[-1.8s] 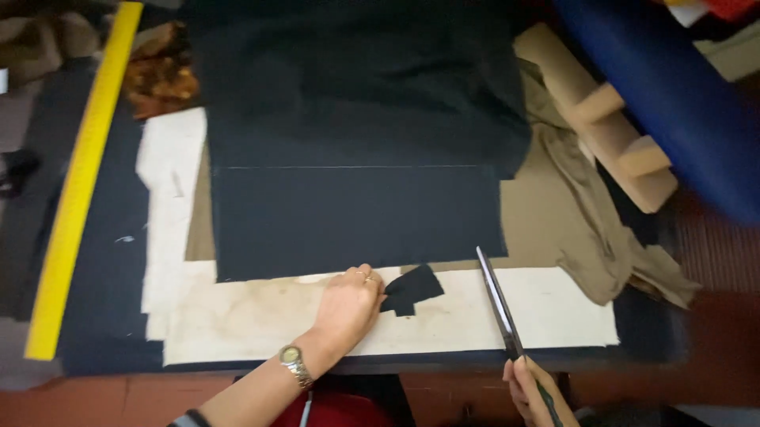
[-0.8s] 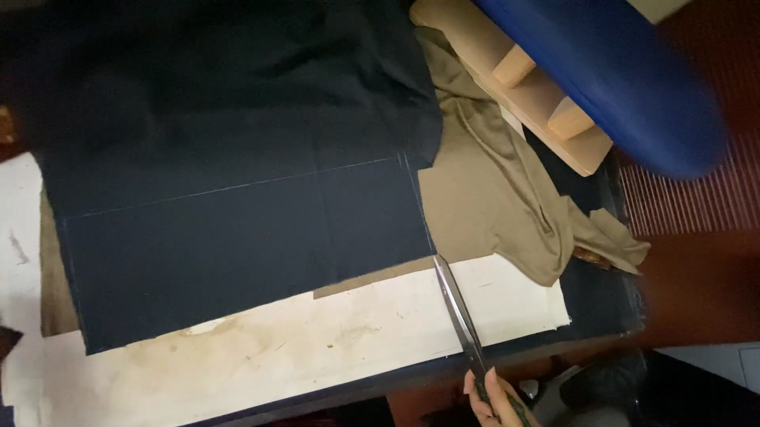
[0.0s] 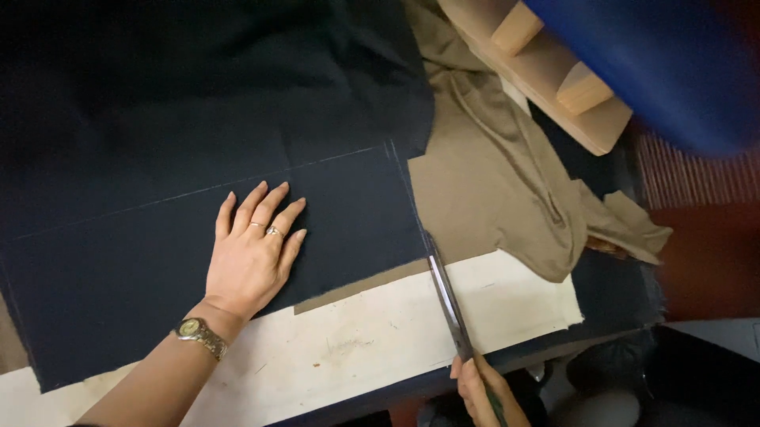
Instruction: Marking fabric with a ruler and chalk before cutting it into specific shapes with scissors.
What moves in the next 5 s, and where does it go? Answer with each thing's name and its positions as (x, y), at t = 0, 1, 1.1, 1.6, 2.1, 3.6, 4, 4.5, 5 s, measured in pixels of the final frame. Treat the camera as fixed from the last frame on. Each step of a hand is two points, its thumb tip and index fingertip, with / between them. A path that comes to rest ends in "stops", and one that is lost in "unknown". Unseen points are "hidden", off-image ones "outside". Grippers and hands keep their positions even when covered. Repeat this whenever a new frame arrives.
green-handled tailor's scissors: (462, 342) (462, 343) (463, 342) (453, 319) (452, 319) (445, 302) (448, 306) (443, 293) (442, 285)
right hand: (472, 353)/(450, 381) (461, 357)/(452, 379) (464, 356)/(459, 390) (460, 331)/(448, 367) (457, 337)/(445, 369) (448, 310)/(444, 347) (447, 312)/(447, 349) (442, 296)/(434, 340) (434, 284)/(431, 329)

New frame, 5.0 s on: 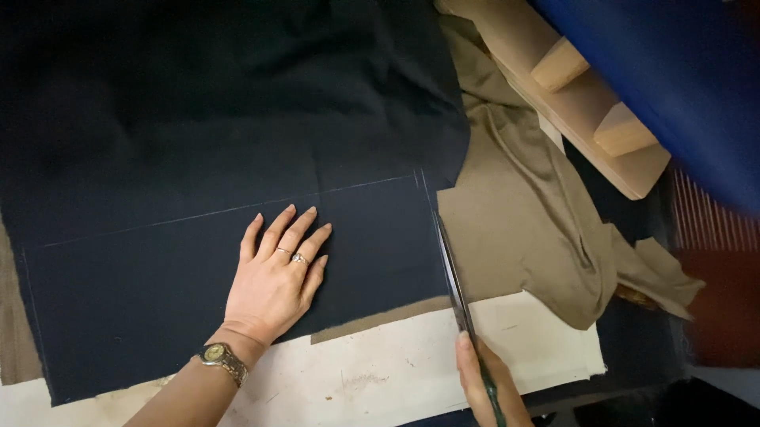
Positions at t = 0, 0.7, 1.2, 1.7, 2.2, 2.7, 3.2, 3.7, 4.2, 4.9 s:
green-handled tailor's scissors: (464, 320) (461, 305) (462, 291) (456, 276) (529, 323) (564, 244) (552, 233) (537, 223) (553, 218) (535, 239)
large dark chalk-marked fabric: (234, 178) (234, 178) (234, 178) (234, 178) (234, 178) (234, 178) (254, 161) (265, 167) (267, 160) (267, 160)
thin dark fabric strip: hidden hidden hidden hidden (459, 198) (459, 198) (438, 199) (436, 210) (454, 266) (451, 275)
left hand: (325, 259)/(330, 226) (324, 259)/(328, 226) (326, 260)/(329, 225) (325, 259)/(329, 226) (327, 258)/(330, 226) (459, 225)/(434, 225) (445, 214)/(439, 221) (440, 221)/(434, 226) (434, 277)/(439, 281) (441, 290)/(445, 295)
right hand: (457, 320)/(449, 366) (447, 298)/(445, 339) (459, 297)/(458, 334) (448, 275)/(443, 322) (538, 335)/(516, 375) (581, 261)/(575, 288) (578, 240)/(566, 266) (558, 230)/(550, 254) (568, 225)/(572, 252) (551, 248)/(557, 272)

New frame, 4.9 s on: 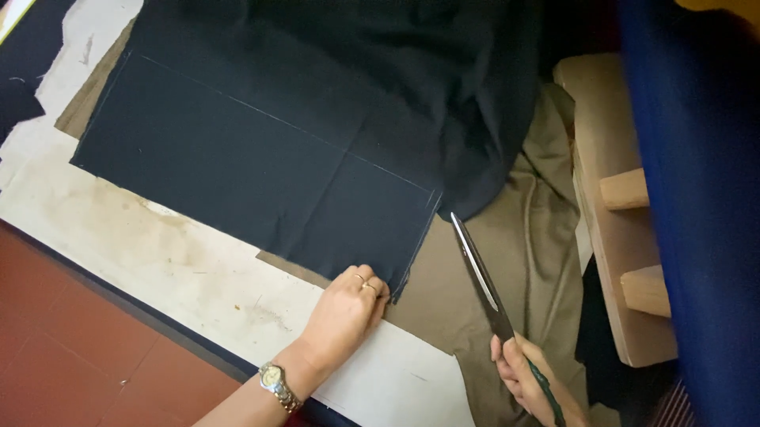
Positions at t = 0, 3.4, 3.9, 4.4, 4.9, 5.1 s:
green-handled tailor's scissors: (500, 320) hidden (534, 182) (538, 148) (539, 139) (537, 133)
large dark chalk-marked fabric: (327, 113) (327, 113) (312, 82) (318, 81) (329, 87) (327, 87)
left hand: (382, 292)/(383, 299) (37, 44)/(45, 49) (368, 299)/(356, 296) (231, 223)/(225, 220) (95, 164)/(82, 176) (90, 161)/(89, 176)

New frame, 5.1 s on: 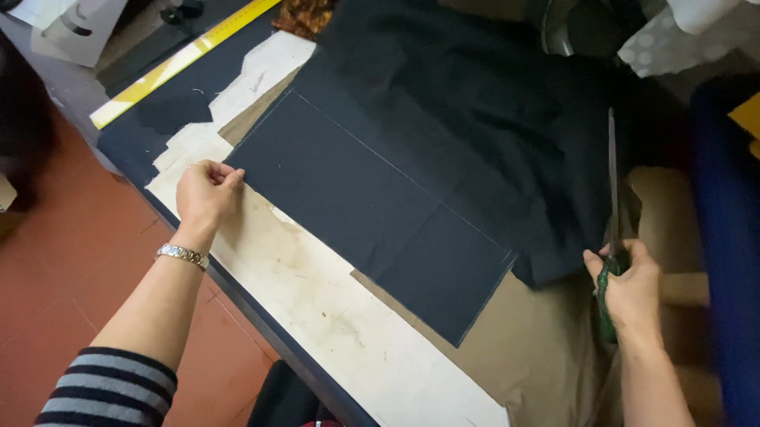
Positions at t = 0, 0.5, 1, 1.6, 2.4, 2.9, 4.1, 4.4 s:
green-handled tailor's scissors: (615, 228) (615, 231) (613, 236) (590, 313) (586, 308) (586, 299) (576, 305) (568, 316)
large dark chalk-marked fabric: (439, 152) (437, 150) (437, 153) (435, 185) (439, 177) (435, 170) (429, 189) (428, 190)
left hand: (240, 169)/(235, 181) (405, 331)/(414, 323) (392, 319)/(409, 305) (366, 358)/(370, 357) (239, 168)/(227, 177) (364, 276)/(377, 273) (394, 377)/(384, 371) (404, 403)/(392, 400)
right hand: (589, 254)/(605, 257) (590, 251)/(606, 255) (588, 256)/(605, 261) (568, 334)/(583, 343) (563, 332)/(576, 338) (564, 323)/(578, 331) (555, 332)/(572, 341) (553, 341)/(566, 343)

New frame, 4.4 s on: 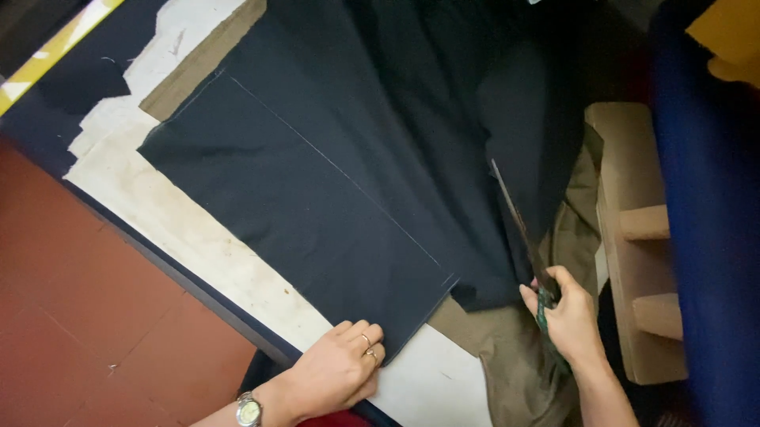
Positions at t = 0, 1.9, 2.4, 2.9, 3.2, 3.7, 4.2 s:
green-handled tailor's scissors: (537, 263) hidden hidden (572, 376) (552, 363) (535, 361) (529, 369)
large dark chalk-marked fabric: (380, 148) (366, 140) (385, 142) (378, 138) (377, 144) (402, 155) (391, 165)
left hand: (377, 370)/(364, 368) (529, 146)/(523, 130) (598, 201)/(604, 191) (524, 170)/(525, 170) (522, 183)/(532, 187) (489, 243)/(489, 229) (432, 306)/(422, 311)

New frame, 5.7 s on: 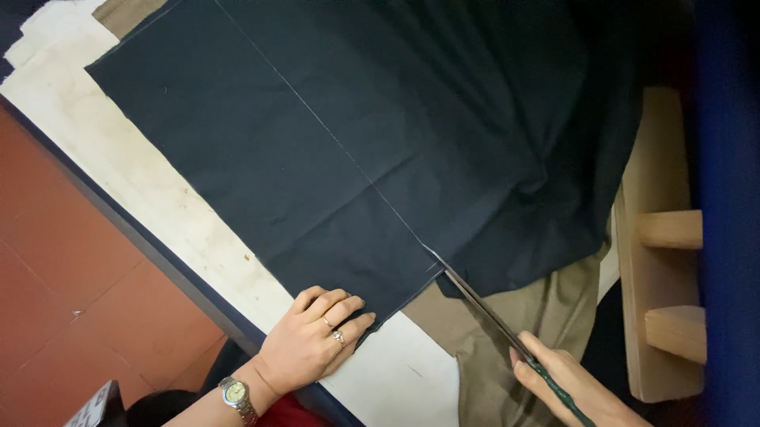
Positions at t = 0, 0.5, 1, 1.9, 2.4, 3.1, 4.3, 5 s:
green-handled tailor's scissors: (506, 332) (507, 331) (494, 320) (480, 304) (477, 302) (453, 274) (431, 245) (406, 215)
large dark chalk-marked fabric: (382, 136) (385, 135) (382, 132) (382, 137) (379, 134) (382, 130) (383, 118) (369, 104)
left hand: (363, 328)/(373, 315) (365, 328)/(374, 315) (363, 332)/(372, 317) (362, 336)/(372, 319) (359, 289)/(373, 272) (357, 276)/(369, 250) stops
right hand: (506, 360)/(513, 378) (529, 411)/(516, 340) (508, 354)/(502, 319) (491, 326)/(484, 345) (482, 326)/(477, 337) (457, 296)/(455, 300) (431, 265)/(439, 290) (406, 240)/(410, 262)

